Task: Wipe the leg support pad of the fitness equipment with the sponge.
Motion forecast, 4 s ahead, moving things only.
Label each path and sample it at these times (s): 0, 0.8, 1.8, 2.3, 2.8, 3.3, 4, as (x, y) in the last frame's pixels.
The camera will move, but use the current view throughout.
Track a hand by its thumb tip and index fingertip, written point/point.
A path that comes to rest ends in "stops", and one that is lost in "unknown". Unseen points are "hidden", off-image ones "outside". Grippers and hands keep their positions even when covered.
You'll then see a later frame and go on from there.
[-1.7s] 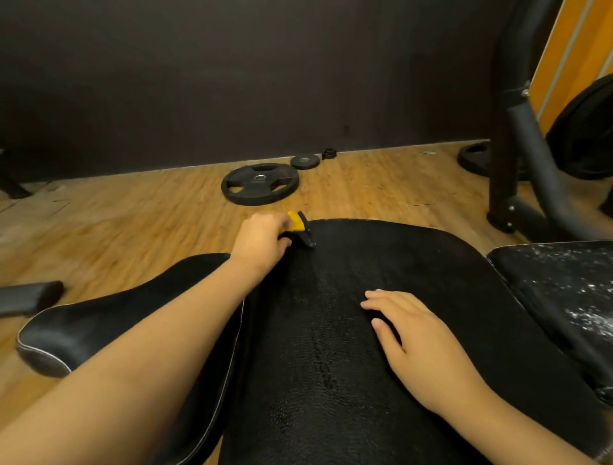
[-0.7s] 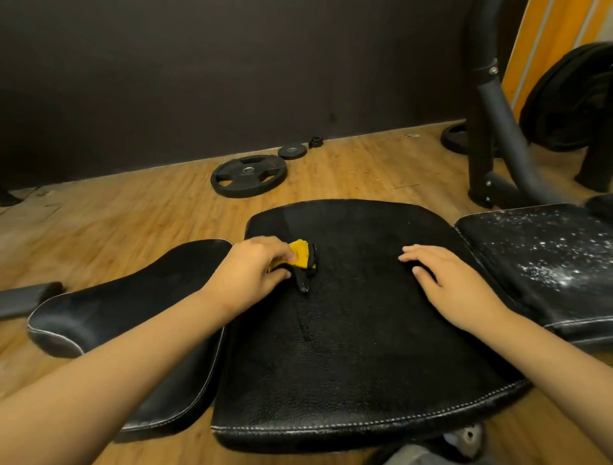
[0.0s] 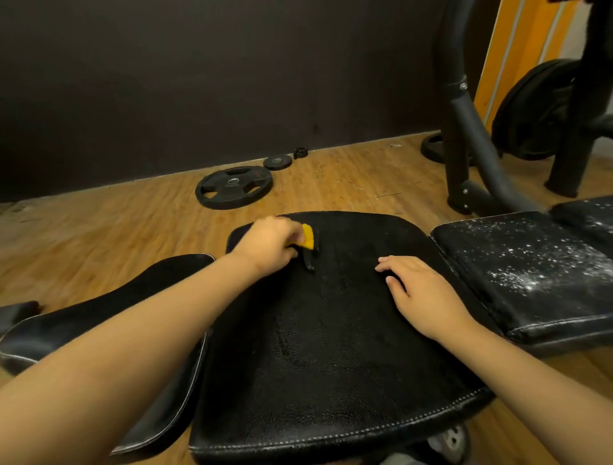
yellow and black sponge: (306, 238) (326, 206) (404, 252) (407, 211) (421, 274) (353, 203) (466, 295)
left hand: (294, 250)/(298, 238) (315, 215)/(317, 203) (393, 262)/(398, 250) (395, 218)/(398, 211) (404, 293)/(413, 283) (343, 210)/(345, 201) (463, 315)/(468, 303)
right hand: (388, 276)/(374, 264) (438, 281)/(415, 271) (461, 284)/(434, 280) (464, 284)/(438, 283) (456, 284)/(438, 272) (475, 278)/(459, 256) (482, 306)/(468, 302)

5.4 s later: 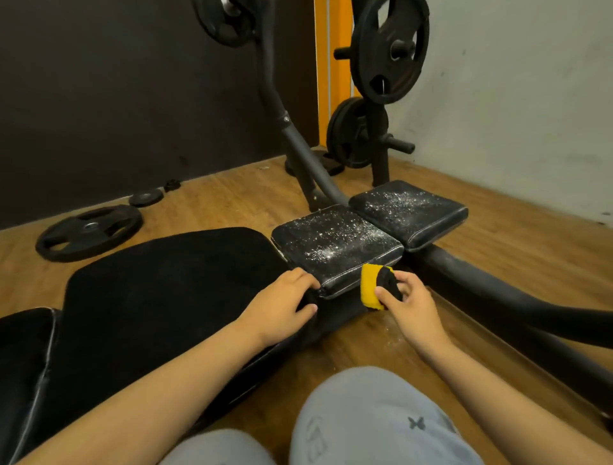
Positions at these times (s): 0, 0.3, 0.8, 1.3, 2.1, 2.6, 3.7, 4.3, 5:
yellow and black sponge: (378, 286) (365, 274) (380, 278) (403, 263) (367, 295) (349, 301) (289, 199) (300, 211) (303, 211)
left hand: (319, 304)/(324, 282) (329, 296)/(330, 270) (322, 289)/(328, 274) (332, 283)/(338, 268) (334, 283)/(338, 268) (332, 283)/(336, 268) (275, 223)/(272, 226) (279, 230)/(268, 240) (280, 230)/(272, 239)
right hand: (374, 290)/(384, 276) (357, 277)/(364, 268) (373, 280)/(381, 270) (398, 262)/(404, 253) (361, 292)/(369, 290) (340, 299)/(349, 301) (281, 199)/(280, 192) (295, 216)/(289, 217) (300, 216)/(295, 215)

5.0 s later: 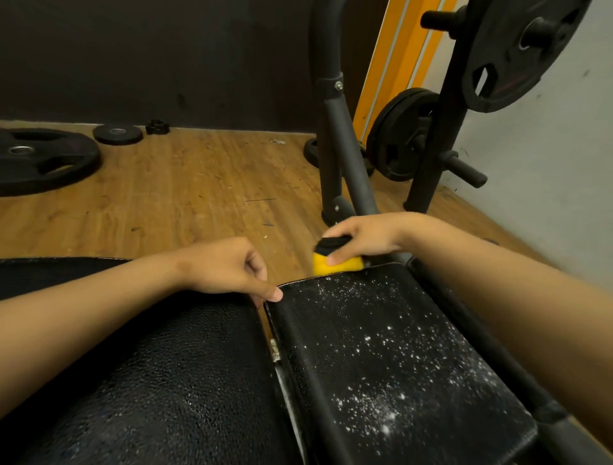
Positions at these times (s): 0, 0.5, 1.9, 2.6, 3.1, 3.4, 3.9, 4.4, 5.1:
yellow and black sponge: (335, 257) (337, 261) (373, 287) (364, 302) (353, 305) (367, 337) (356, 322) (359, 323) (327, 292)
left hand: (288, 299)/(266, 305) (288, 298)/(263, 299) (369, 310)/(387, 255) (368, 311)/(365, 282) (355, 318)/(354, 293) (423, 339)/(411, 289) (343, 311)/(359, 315) (357, 319)/(383, 291) (328, 301)/(335, 275)
right hand: (327, 264)/(319, 258) (332, 276)/(322, 272) (390, 305)/(380, 258) (523, 397)/(489, 361) (524, 399)/(487, 364) (526, 398)/(488, 364) stops

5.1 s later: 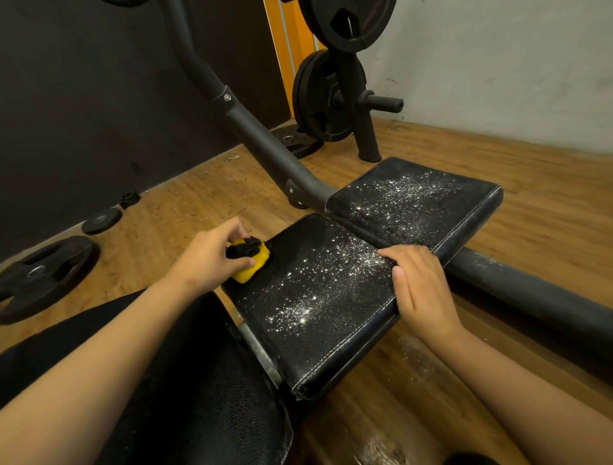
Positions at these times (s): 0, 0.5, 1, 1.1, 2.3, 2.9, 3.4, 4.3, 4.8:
yellow and black sponge: (249, 258) (240, 260) (220, 264) (219, 264) (240, 299) (287, 302) (309, 322) (264, 242) (299, 302)
left hand: (253, 263)/(248, 244) (241, 266)/(238, 249) (222, 267)/(213, 255) (220, 268)/(210, 257) (244, 307)/(232, 289) (291, 311)/(287, 289) (314, 334)/(314, 311) (263, 252)/(261, 236) (302, 314)/(301, 293)

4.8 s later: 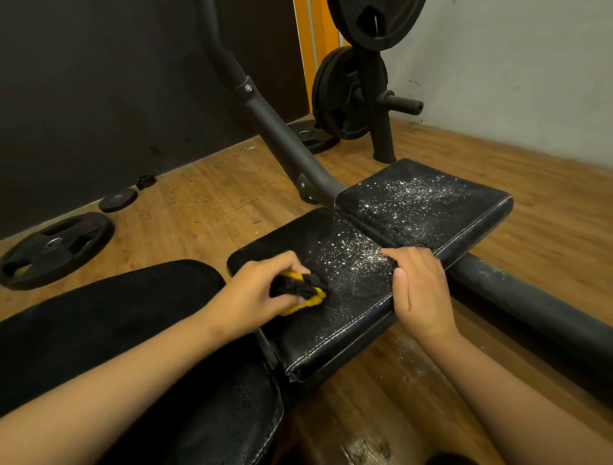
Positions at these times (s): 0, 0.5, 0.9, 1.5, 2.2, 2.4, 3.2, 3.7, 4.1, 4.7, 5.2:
yellow and black sponge: (301, 290) (331, 248) (311, 233) (348, 260) (361, 256) (333, 218) (374, 262) (381, 275) (352, 285) (344, 288) (384, 236)
left hand: (302, 301)/(303, 281) (333, 261)/(332, 243) (310, 244)/(312, 226) (349, 270)/(350, 252) (364, 267)/(364, 252) (337, 226)/(334, 212) (383, 278)/(371, 241) (346, 334)/(313, 274) stops
right hand: (399, 261)/(383, 251) (399, 260)/(383, 250) (400, 258)/(384, 250) (398, 261)/(383, 251) (397, 263)/(387, 249) (396, 264)/(386, 248) (371, 282)/(362, 251) (370, 284)/(371, 270) (345, 291)/(346, 275) (335, 292)/(336, 275) (379, 232)/(387, 218)

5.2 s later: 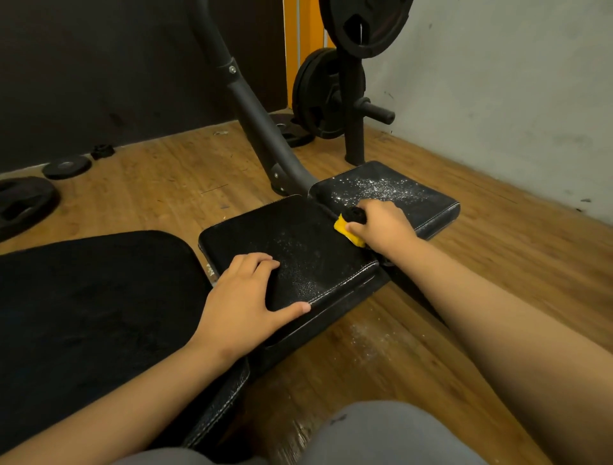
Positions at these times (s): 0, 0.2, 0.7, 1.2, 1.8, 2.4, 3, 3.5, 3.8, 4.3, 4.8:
yellow and black sponge: (351, 226) (368, 241) (307, 305) (284, 293) (275, 266) (233, 248) (205, 224) (301, 192) (266, 235) (300, 220) (278, 249)
left hand: (312, 302)/(284, 254) (310, 304)/(283, 256) (244, 288)/(243, 265) (244, 288)/(241, 264) (244, 287)/(238, 262) (243, 284)/(224, 261) stops
right hand: (348, 222)/(356, 211) (364, 238)/(372, 228) (295, 308)/(304, 292) (273, 296)/(283, 284) (268, 269)/(273, 256) (226, 252)/(230, 239) (198, 226)/(203, 215) (294, 198)/(305, 186) (261, 248)/(279, 235) (294, 230)/(312, 218) (272, 263)/(293, 250)

